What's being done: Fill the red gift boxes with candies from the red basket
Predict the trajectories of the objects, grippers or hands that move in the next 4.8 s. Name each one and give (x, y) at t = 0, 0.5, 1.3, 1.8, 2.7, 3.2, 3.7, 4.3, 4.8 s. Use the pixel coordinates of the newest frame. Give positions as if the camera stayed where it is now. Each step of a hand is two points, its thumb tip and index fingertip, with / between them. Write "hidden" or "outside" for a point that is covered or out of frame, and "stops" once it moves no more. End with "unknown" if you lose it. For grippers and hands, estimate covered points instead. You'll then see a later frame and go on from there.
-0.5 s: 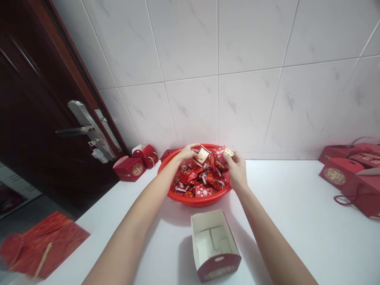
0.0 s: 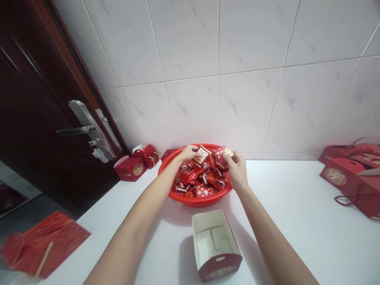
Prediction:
brown and cream snack packet: (202, 154) (206, 146) (204, 157) (203, 156) (185, 180) (183, 181) hidden hidden hidden
brown and cream snack packet: (229, 153) (229, 153) (198, 146) (196, 144) hidden hidden hidden hidden hidden
red candy packet with white print: hidden hidden hidden hidden hidden hidden hidden (198, 160) (209, 160)
left hand: (205, 157)/(202, 154) (212, 146)/(207, 141) (204, 154)/(205, 149) (208, 164)/(209, 155) (182, 178)/(187, 167) (199, 165)/(203, 163) (210, 160)/(209, 159) (200, 170)/(202, 164) (208, 165)/(211, 159)
right hand: (223, 153)/(225, 157) (224, 152)/(225, 156) (208, 169)/(201, 162) (206, 161)/(206, 165) (217, 183)/(215, 179) (220, 163)/(215, 163) (221, 164)/(218, 163) (217, 167)/(215, 166) (210, 173)/(207, 156)

